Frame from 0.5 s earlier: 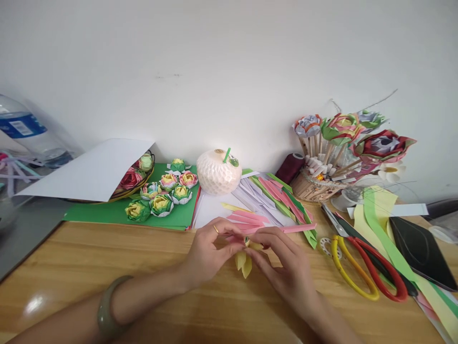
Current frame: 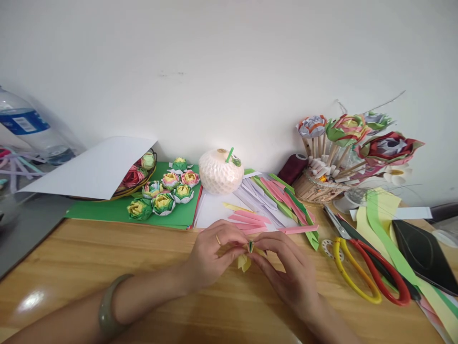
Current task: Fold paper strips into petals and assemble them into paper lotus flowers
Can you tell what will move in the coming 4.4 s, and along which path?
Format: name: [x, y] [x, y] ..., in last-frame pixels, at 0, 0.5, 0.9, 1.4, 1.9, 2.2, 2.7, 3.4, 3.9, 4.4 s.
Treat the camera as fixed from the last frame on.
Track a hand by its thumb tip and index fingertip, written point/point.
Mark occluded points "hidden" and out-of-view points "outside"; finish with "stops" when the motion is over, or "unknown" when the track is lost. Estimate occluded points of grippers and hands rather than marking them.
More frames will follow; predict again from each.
yellow and pink paper lotus: [247, 256] [247, 252] [245, 256] [247, 290] [247, 263] [248, 260] [247, 264] [247, 265] stops
left hand: [247, 249]/[252, 247] [245, 248]/[250, 247] [245, 249]/[246, 251] [246, 276]/[242, 264] [253, 256]/[244, 247] [252, 256]/[246, 250] [252, 256]/[245, 248] [253, 256]/[247, 249] [254, 262]/[244, 255] [252, 256]/[239, 248]
right hand: [253, 250]/[254, 250] [255, 249]/[254, 255] [255, 252]/[257, 261] [253, 264]/[262, 271] [258, 252]/[259, 258] [262, 252]/[254, 259] [260, 253]/[260, 258] [260, 255]/[259, 259] [257, 257]/[258, 263] [253, 251]/[256, 253]

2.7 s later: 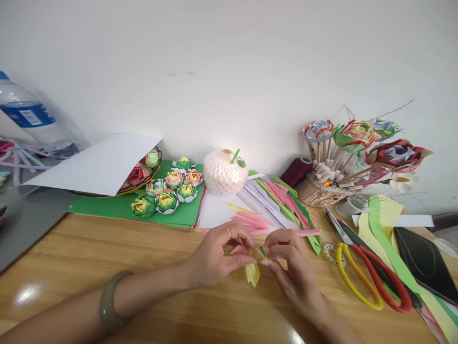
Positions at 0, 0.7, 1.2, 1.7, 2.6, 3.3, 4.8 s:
left hand: [257, 258]/[250, 250] [258, 258]/[252, 251] [259, 265]/[249, 257] [257, 258]/[244, 249] [255, 255]/[244, 254] [255, 263]/[247, 250] [249, 246]/[244, 247]
right hand: [266, 256]/[266, 261] [265, 258]/[264, 262] [262, 259]/[264, 265] [259, 253]/[262, 255] [256, 253]/[258, 250] [253, 257]/[259, 259] [249, 249]/[247, 253]

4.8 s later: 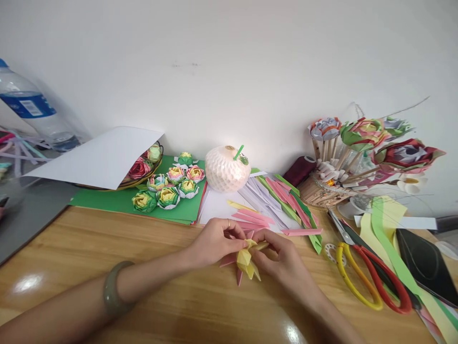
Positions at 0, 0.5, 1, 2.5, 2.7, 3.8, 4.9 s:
yellow and pink paper lotus: [246, 259] [242, 261] [248, 255] [247, 238] [248, 239] [250, 245] [249, 250]
left hand: [251, 243]/[245, 244] [248, 246]/[242, 246] [253, 238]/[251, 236] [241, 230]/[240, 235] [243, 229]/[240, 235] [245, 227]/[240, 225] [255, 246]/[250, 245]
right hand: [250, 247]/[249, 250] [249, 249]/[245, 256] [264, 244]/[253, 241] [257, 240]/[269, 257] [257, 239]/[266, 256] [277, 227]/[275, 236] [259, 251]/[258, 249]

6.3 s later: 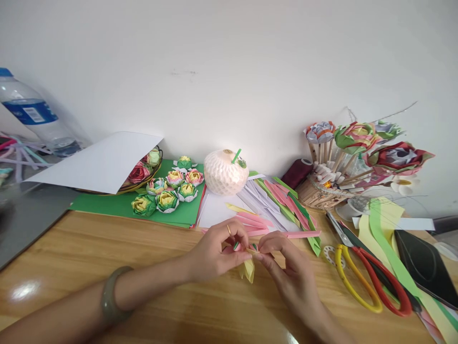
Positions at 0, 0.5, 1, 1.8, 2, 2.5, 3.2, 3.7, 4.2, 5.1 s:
yellow and pink paper lotus: [248, 262] [249, 268] [250, 265] [245, 267] [244, 267] [244, 275] [244, 260] [243, 257] [241, 265] [244, 279]
left hand: [253, 254]/[246, 252] [254, 253]/[249, 254] [252, 251]/[249, 252] [251, 249]/[246, 247] [249, 250]/[247, 248] [250, 252]/[246, 254] [249, 243]/[243, 244] [242, 222]/[247, 231] [245, 238]/[249, 240] [247, 254]/[257, 256]
right hand: [257, 252]/[262, 259] [256, 246]/[259, 253] [256, 247]/[259, 253] [253, 248]/[255, 255] [254, 250]/[257, 258] [256, 252]/[257, 261] [251, 246]/[250, 255] [252, 245]/[249, 253] [247, 253]/[242, 259] [251, 253]/[245, 259]

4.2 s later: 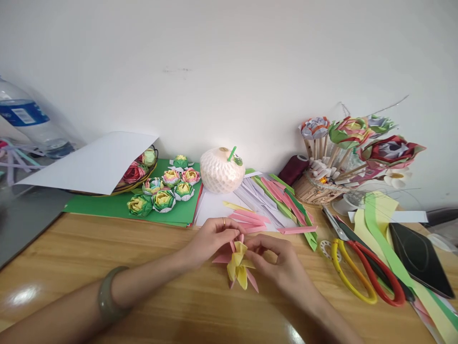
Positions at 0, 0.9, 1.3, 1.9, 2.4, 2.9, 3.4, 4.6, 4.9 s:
yellow and pink paper lotus: [238, 262] [241, 276] [239, 260] [242, 244] [240, 242] [240, 242] [238, 236] [243, 252] [245, 252]
left hand: [241, 235]/[245, 236] [244, 251]/[253, 252] [248, 237]/[247, 245] [242, 228]/[241, 235] [240, 221]/[239, 227] [238, 219]/[240, 226] [237, 213]/[233, 224] [243, 240]/[242, 239] [243, 240]/[248, 238]
right hand: [244, 250]/[239, 256] [247, 250]/[242, 256] [258, 256]/[245, 251] [263, 274]/[245, 265] [261, 268]/[246, 260] [260, 269]/[249, 262] [250, 256]/[256, 232] [252, 242]/[252, 240] [255, 244]/[255, 241]

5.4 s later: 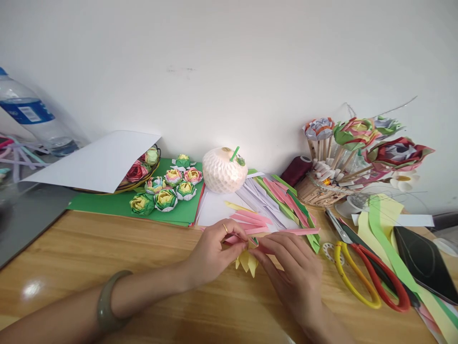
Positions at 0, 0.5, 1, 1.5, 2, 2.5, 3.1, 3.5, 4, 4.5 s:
yellow and pink paper lotus: [248, 255] [249, 260] [247, 259] [248, 262] [243, 275] [243, 266] [244, 267] [243, 268] [242, 259] [239, 262]
left hand: [245, 243]/[247, 244] [244, 246]/[250, 245] [244, 245]/[247, 248] [245, 246]/[248, 251] [252, 262]/[245, 254] [252, 248]/[242, 245] [252, 250]/[244, 245] [249, 247]/[240, 245] [248, 245]/[241, 242] [247, 246]/[237, 248]
right hand: [255, 246]/[257, 247] [255, 248]/[258, 251] [256, 249]/[257, 249] [255, 253]/[258, 257] [249, 258]/[263, 261] [250, 249]/[258, 251] [249, 247]/[253, 253] [249, 245]/[250, 255] [249, 242]/[246, 248] [249, 249]/[247, 257]

